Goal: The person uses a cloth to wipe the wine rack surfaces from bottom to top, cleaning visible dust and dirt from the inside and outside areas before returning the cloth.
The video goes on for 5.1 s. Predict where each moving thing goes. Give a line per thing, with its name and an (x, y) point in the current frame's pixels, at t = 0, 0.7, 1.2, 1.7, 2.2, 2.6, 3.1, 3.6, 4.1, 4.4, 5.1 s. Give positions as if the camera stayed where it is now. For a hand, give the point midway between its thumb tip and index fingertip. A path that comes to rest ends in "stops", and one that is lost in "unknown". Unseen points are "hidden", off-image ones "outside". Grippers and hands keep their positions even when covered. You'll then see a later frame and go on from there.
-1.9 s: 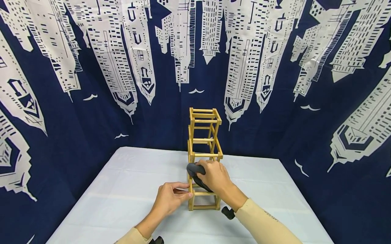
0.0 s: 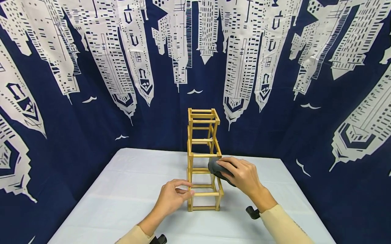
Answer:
dark gray cloth: (219, 169) (221, 177) (226, 163) (219, 162) (213, 161) (198, 159) (213, 160) (211, 160) (197, 152) (194, 155) (193, 145)
right hand: (222, 167) (222, 173) (231, 160) (220, 156) (214, 158) (201, 157) (216, 157) (213, 155) (199, 147) (195, 151) (193, 141)

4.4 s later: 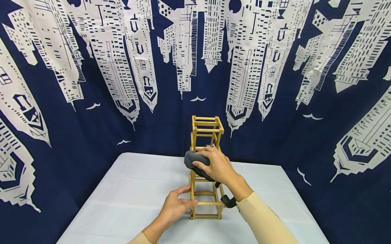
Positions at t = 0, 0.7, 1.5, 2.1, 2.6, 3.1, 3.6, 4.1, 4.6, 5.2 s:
dark gray cloth: (197, 163) (196, 152) (200, 162) (226, 158) (223, 155) (225, 160) (204, 150) (205, 153) (205, 153) (209, 139)
right hand: (198, 159) (197, 149) (199, 158) (224, 152) (224, 150) (223, 155) (205, 145) (208, 148) (207, 149) (212, 135)

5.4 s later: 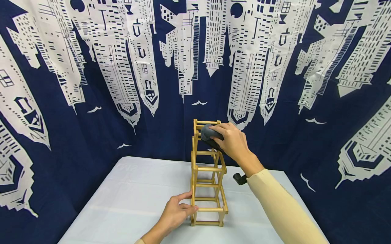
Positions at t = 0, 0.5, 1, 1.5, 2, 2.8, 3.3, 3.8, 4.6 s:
dark gray cloth: (212, 137) (205, 138) (222, 136) (226, 147) (232, 157) (250, 187) (251, 202) (247, 201) (247, 200)
right hand: (214, 133) (208, 134) (226, 133) (231, 141) (236, 150) (253, 179) (253, 197) (251, 195) (248, 203)

